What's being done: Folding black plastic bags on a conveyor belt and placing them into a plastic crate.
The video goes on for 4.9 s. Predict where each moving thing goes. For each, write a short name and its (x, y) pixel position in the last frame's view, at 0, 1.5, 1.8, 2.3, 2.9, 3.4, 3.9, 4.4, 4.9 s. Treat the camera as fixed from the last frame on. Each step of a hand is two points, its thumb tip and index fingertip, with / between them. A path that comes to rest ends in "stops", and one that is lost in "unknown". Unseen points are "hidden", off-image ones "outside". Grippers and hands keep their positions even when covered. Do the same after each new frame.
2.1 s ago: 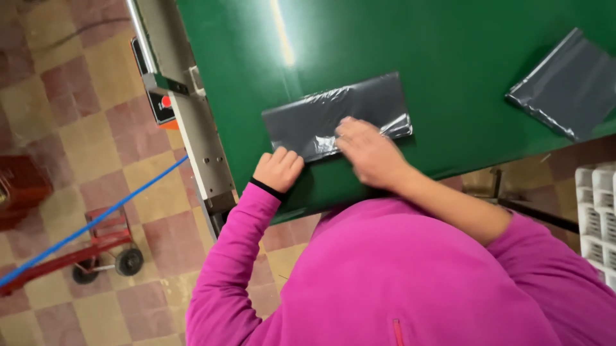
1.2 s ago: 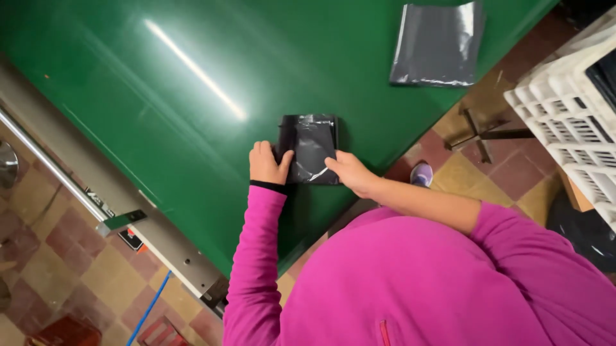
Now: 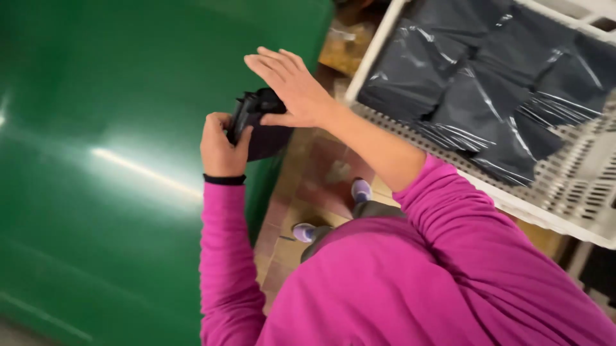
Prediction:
black plastic bag: (262, 123) outside hidden hidden hidden hidden hidden hidden hidden
black plastic bag: hidden (208, 49) (227, 70) (226, 107) (233, 105) (234, 110) (229, 119) (230, 119) (254, 110)
left hand: (249, 128)/(229, 123) (292, 118)/(275, 104) (294, 140)/(292, 125) (248, 185)/(236, 170) (156, 125)/(158, 135) (163, 124)/(144, 125) (169, 167)/(196, 144) (231, 177)/(212, 167) (219, 111)/(241, 125)
right hand: (261, 115)/(254, 53) outside outside (327, 84)/(311, 76) (196, 45)/(194, 34) (203, 62)/(196, 49) (224, 82)/(213, 80) (255, 105)/(243, 102) (271, 139)/(256, 138)

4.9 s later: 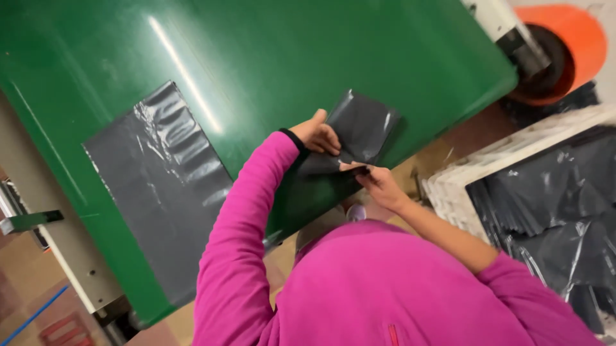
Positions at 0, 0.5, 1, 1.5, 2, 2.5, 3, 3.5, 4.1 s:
black plastic bag: (354, 135) (360, 125) (358, 119) (379, 131) stops
black plastic bag: (164, 187) (164, 187) (171, 187) (208, 178) (187, 191) (194, 150) (198, 156) (198, 172) (219, 174)
left hand: (332, 119)/(338, 142) (336, 120)/(324, 123) (249, 212)/(245, 217) (184, 296)/(192, 287) (112, 269)/(132, 260) (121, 166)/(116, 166) (137, 166)/(128, 157) (99, 204)/(136, 180) (195, 234)/(192, 231)
right hand: (360, 178)/(348, 167) (371, 128)/(379, 122) (315, 146)/(310, 112) (280, 258)/(280, 259) (260, 191)/(259, 191) (185, 109)/(190, 107) (194, 102)/(190, 88) (206, 178)/(195, 177) (203, 234)/(183, 220)

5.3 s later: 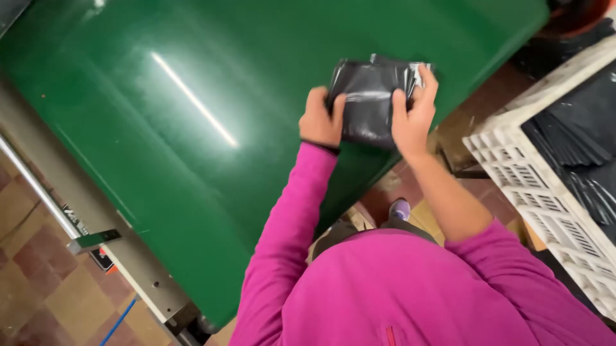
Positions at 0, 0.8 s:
black plastic bag: (399, 77) (380, 104)
black plastic bag: (369, 104) (400, 103)
left hand: (342, 98)/(327, 94) (382, 95)/(377, 83)
right hand: (393, 94)/(417, 67) (411, 98)/(434, 51)

